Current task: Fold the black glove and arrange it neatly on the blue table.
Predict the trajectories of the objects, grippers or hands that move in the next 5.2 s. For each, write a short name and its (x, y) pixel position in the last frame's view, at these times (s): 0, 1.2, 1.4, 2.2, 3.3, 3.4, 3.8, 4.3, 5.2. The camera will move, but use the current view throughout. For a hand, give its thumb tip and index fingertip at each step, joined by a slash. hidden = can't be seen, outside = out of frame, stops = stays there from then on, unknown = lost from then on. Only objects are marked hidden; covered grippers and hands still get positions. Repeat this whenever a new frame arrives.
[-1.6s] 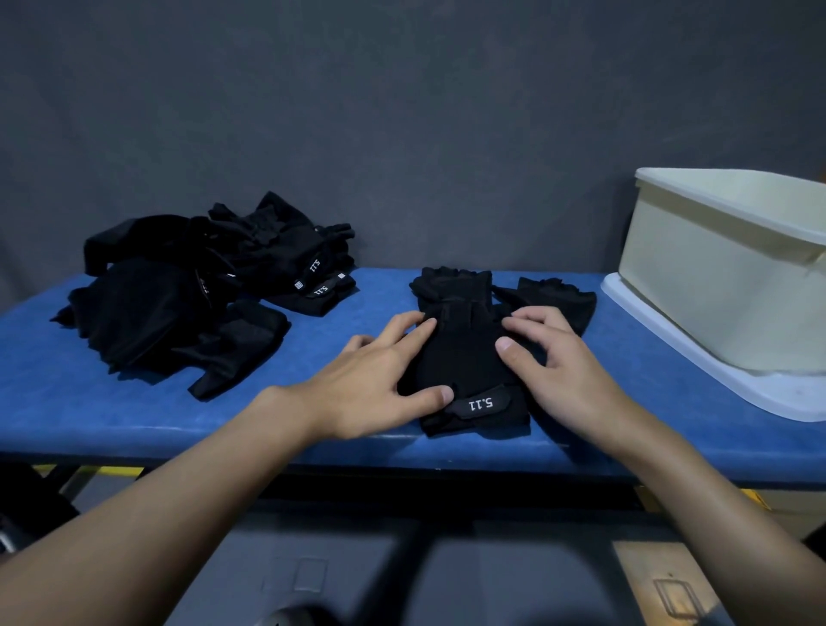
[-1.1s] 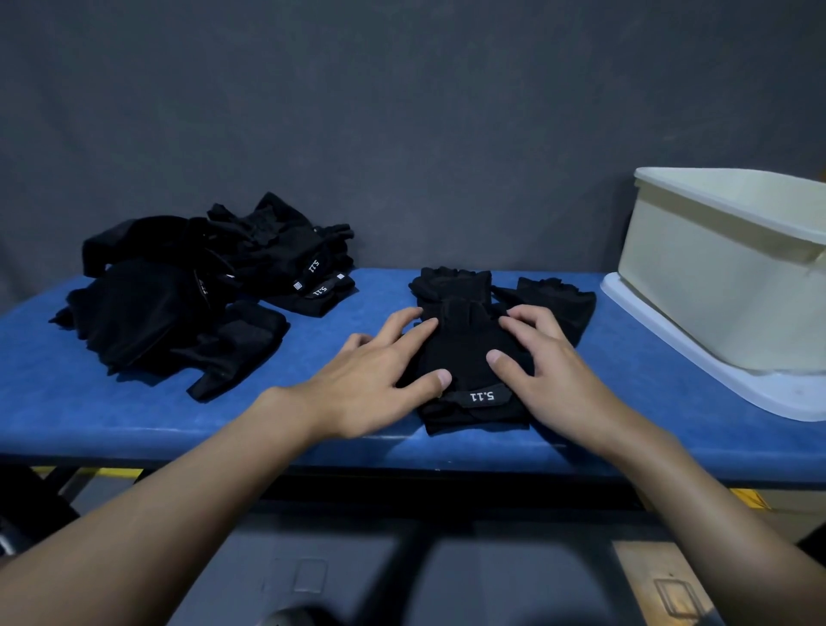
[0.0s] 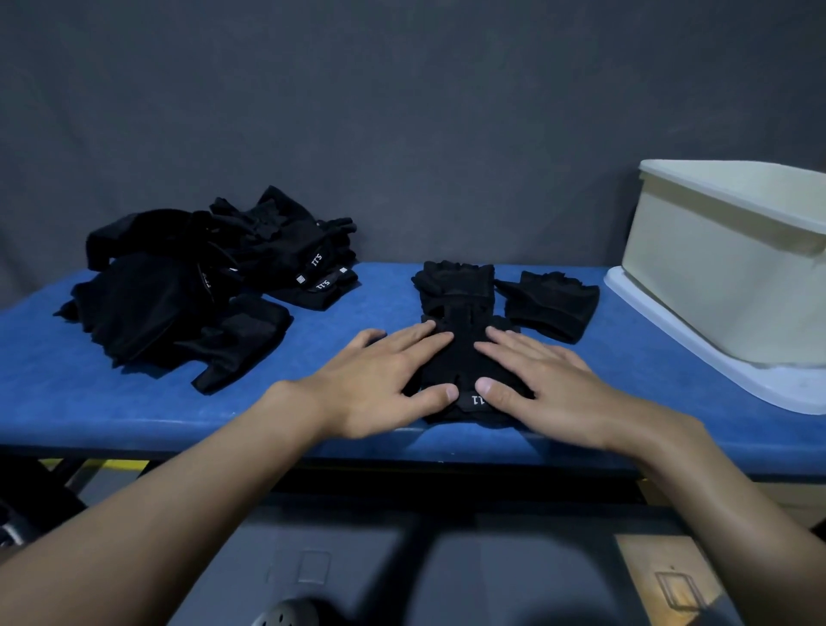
black fingerless glove with 5.11 label: (467, 361) (479, 358) (479, 357) (473, 345) (476, 363) (476, 360) (478, 336) (481, 367) (479, 358)
black fingerless glove with 5.11 label: (471, 417) (480, 403) (479, 389) (473, 369) (482, 420) (482, 420) (482, 420) (482, 420) (479, 403)
left hand: (453, 386)/(450, 328) (454, 436)/(481, 354) (452, 418)/(480, 353) (454, 380)/(465, 322) (444, 348)/(447, 331) (446, 342)/(448, 322) (456, 353)/(445, 299) (455, 367)/(468, 337) (453, 434)/(472, 359)
right hand: (473, 380)/(471, 338) (512, 401)/(487, 367) (511, 392)/(488, 365) (499, 352)/(495, 314) (509, 363)/(496, 353) (508, 363)/(498, 344) (506, 357)/(508, 320) (505, 384)/(488, 370) (507, 400)/(485, 376)

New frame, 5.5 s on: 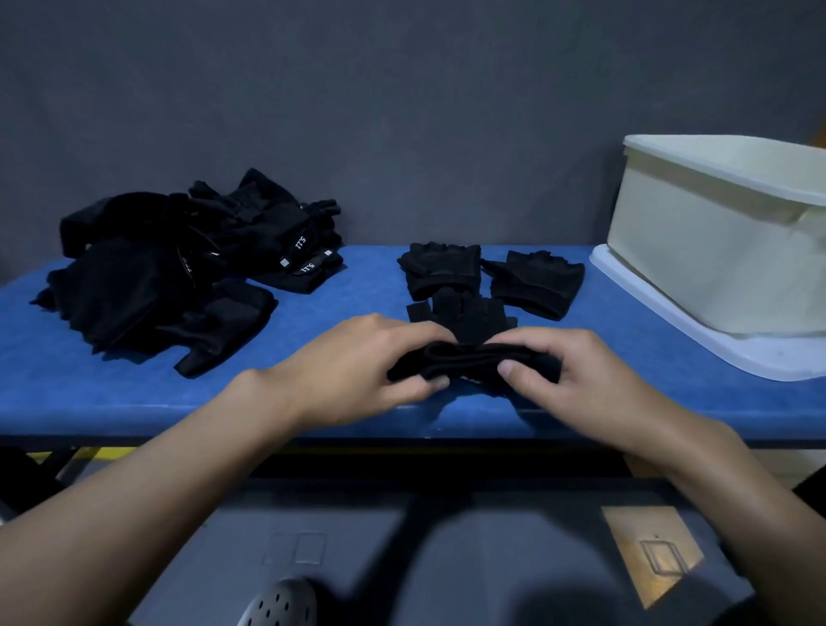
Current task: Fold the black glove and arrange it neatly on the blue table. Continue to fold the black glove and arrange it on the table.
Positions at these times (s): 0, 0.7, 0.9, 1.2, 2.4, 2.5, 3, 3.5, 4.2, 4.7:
black fingerless glove with 5.11 label: (465, 338) (461, 327) (458, 324) (454, 326) (526, 337) (539, 338) (581, 326) (552, 293) (517, 242) (517, 236)
black fingerless glove with 5.11 label: (470, 368) (461, 338) (458, 336) (454, 338) (526, 342) (540, 343) (581, 332) (549, 298) (514, 245) (515, 239)
black fingerless glove: (441, 267) (441, 267) (441, 267) (441, 267) (441, 267) (441, 267) (418, 261) (366, 272) (363, 264) (363, 264)
black fingerless glove: (537, 281) (537, 281) (537, 281) (537, 281) (537, 281) (537, 281) (517, 278) (467, 289) (454, 279) (454, 279)
left hand: (448, 381)/(458, 349) (441, 293)/(421, 326) (435, 295)/(427, 297) (432, 299)/(426, 297) (502, 284)/(503, 273) (512, 271)/(518, 251) (506, 292)/(512, 280) (451, 301)/(461, 285) (443, 283)/(449, 274) (441, 288)/(450, 274)
right hand: (499, 364)/(476, 352) (483, 309)/(499, 339) (476, 306)/(491, 328) (470, 308)/(482, 274) (537, 366)/(533, 318) (562, 367)/(554, 323) (600, 349)/(588, 309) (564, 294)/(566, 274) (524, 241)/(531, 228) (526, 237)/(532, 220)

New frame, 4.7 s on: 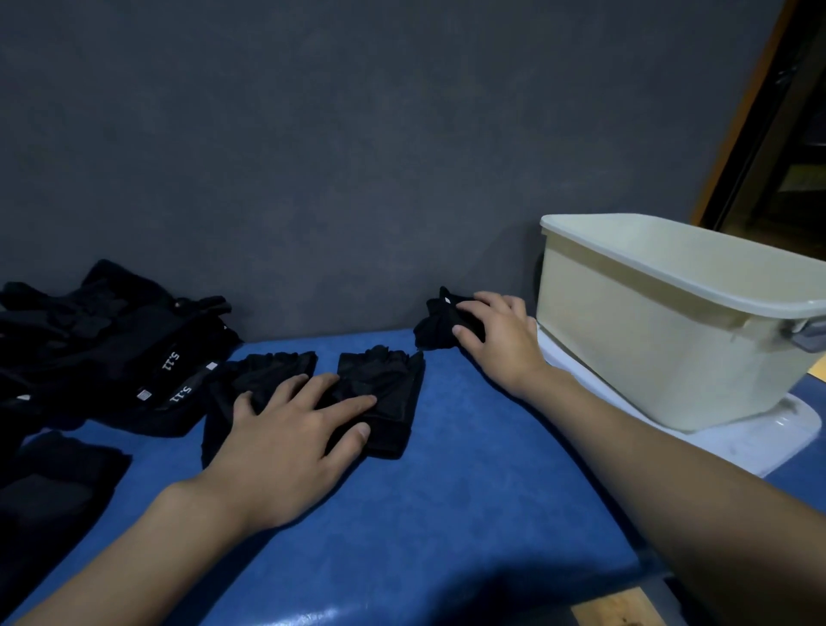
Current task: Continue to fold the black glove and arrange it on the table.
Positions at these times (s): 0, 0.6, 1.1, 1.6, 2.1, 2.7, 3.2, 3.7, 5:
black fingerless glove with 5.11 label: (444, 324) (464, 321) stops
black fingerless glove: (256, 390) (254, 382) (267, 419) (272, 449) (257, 447) stops
black fingerless glove: (379, 396) (360, 406) (392, 417) (398, 442) (448, 483) stops
black fingerless glove with 5.11 label: (145, 352) (145, 352) (145, 352) (145, 352) (145, 352) (128, 341) (178, 404) (170, 400) (397, 357)
left hand: (365, 423)/(376, 383) (302, 390)/(308, 354) (305, 460)/(303, 402) (260, 434)/(266, 389) (125, 410)/(134, 366) (104, 401)/(93, 344) (78, 412)/(109, 356) (98, 432)/(134, 389) (335, 371)/(346, 301)
right hand: (456, 322)/(460, 301) (376, 395)/(373, 362) (394, 463)/(380, 416) (349, 441)/(338, 397) (166, 382)/(160, 353) (169, 346)/(159, 337) (221, 335)/(210, 342) (199, 355)/(196, 375) (424, 371)/(435, 322)

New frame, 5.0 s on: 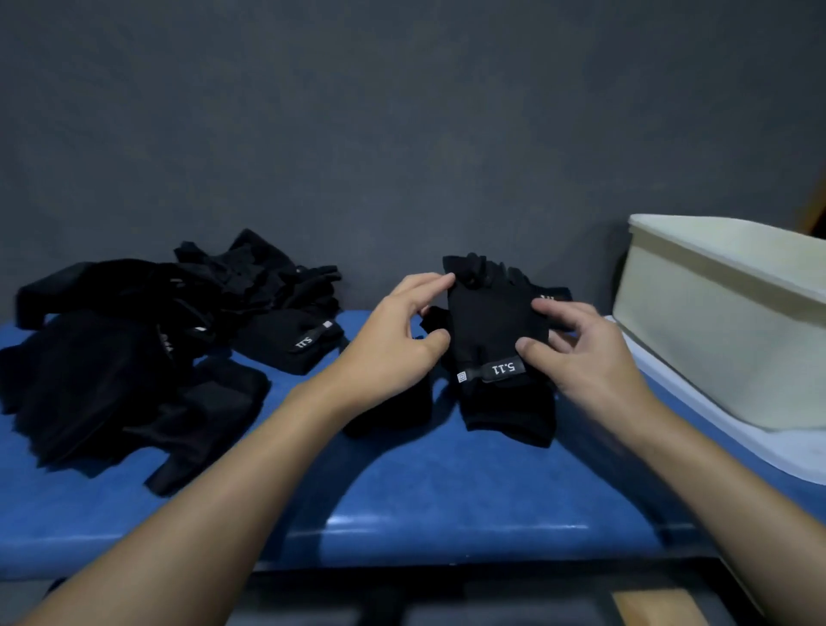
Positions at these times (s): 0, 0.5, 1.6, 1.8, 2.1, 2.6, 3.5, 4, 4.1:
black fingerless glove with 5.11 label: (493, 325) (512, 376) (532, 387) (531, 386) (536, 385) stops
left hand: (441, 330)/(453, 274) (483, 365)/(485, 322) (518, 411)/(520, 370) (512, 409)/(513, 371) (519, 395)/(513, 369) (529, 398)/(518, 361) (514, 400)/(510, 360) (514, 403)/(503, 355) (520, 401)/(509, 356)
right hand: (516, 340)/(527, 300) (527, 391)/(541, 358) (546, 435)/(535, 392) (547, 429)/(536, 399) (557, 412)/(536, 394) (556, 372)/(545, 368) (550, 405)/(535, 379) (562, 421)/(540, 394) (563, 433)/(545, 410)

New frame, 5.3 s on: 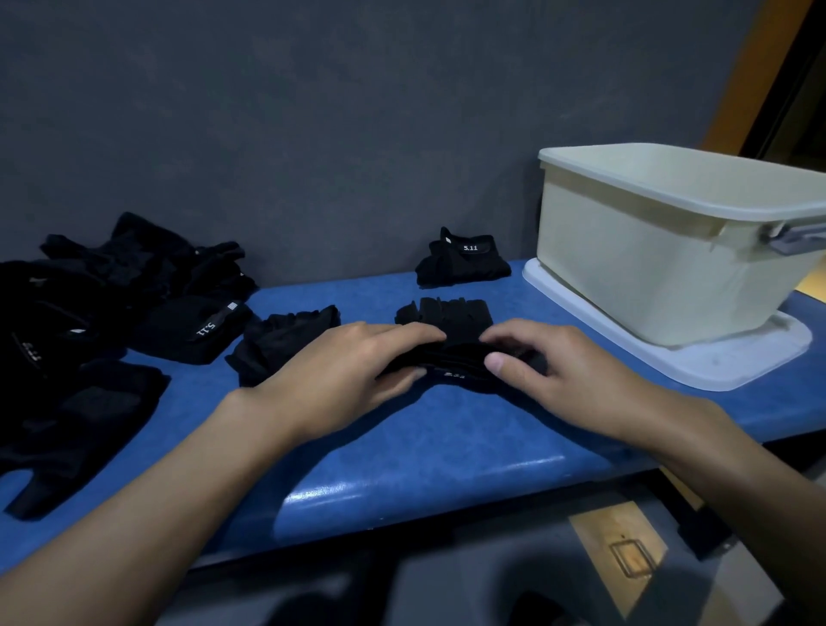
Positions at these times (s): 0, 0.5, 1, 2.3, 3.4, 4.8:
black fingerless glove: (452, 364) (456, 353) (454, 342) (473, 311) (482, 297) (474, 294)
black fingerless glove with 5.11 label: (452, 336) (455, 338) (454, 336) (470, 316) (481, 302) (471, 299)
left hand: (422, 372)/(443, 332) (435, 358)/(440, 294) (431, 331)/(432, 295) (458, 338)/(457, 288) (478, 319)/(467, 283) (461, 294)/(458, 268)
right hand: (482, 361)/(473, 342) (482, 343)/(474, 313) (473, 332)/(473, 298) (492, 314)/(480, 283) (484, 320)/(489, 276) (474, 312)/(476, 265)

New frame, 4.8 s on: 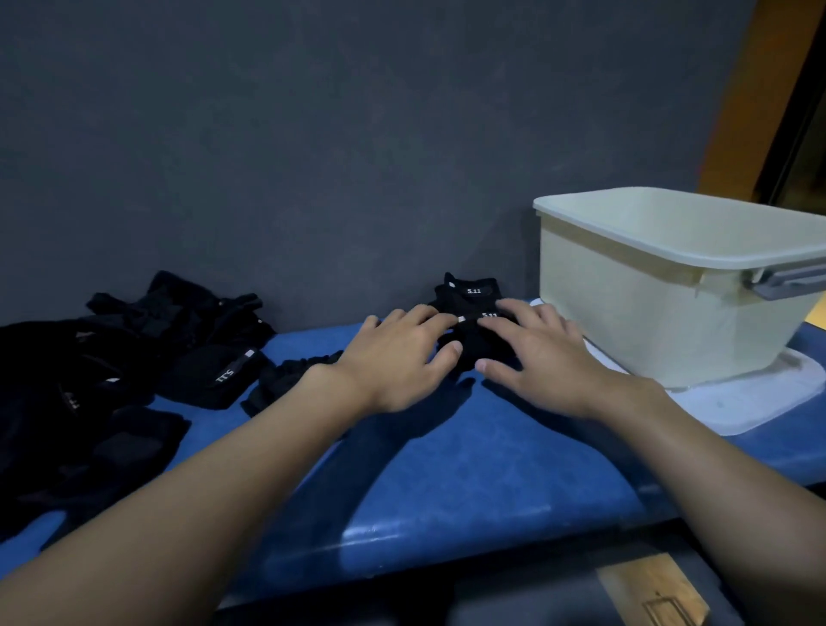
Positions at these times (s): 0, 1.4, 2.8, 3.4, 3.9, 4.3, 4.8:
black fingerless glove with 5.11 label: (209, 374) (204, 376) (279, 377) (301, 376) (276, 364) (271, 356) (310, 341)
left hand: (458, 340)/(456, 314) (194, 399)/(204, 391) (235, 396)/(247, 366) (231, 389)/(248, 351) (242, 372)/(261, 299) (226, 374)/(262, 326) (280, 351)/(291, 316)
right hand: (472, 357)/(475, 311) (258, 376)/(255, 373) (290, 361)/(280, 347) (319, 368)/(301, 349) (313, 394)/(282, 389) (312, 371)/(274, 344) (335, 354)/(321, 318)

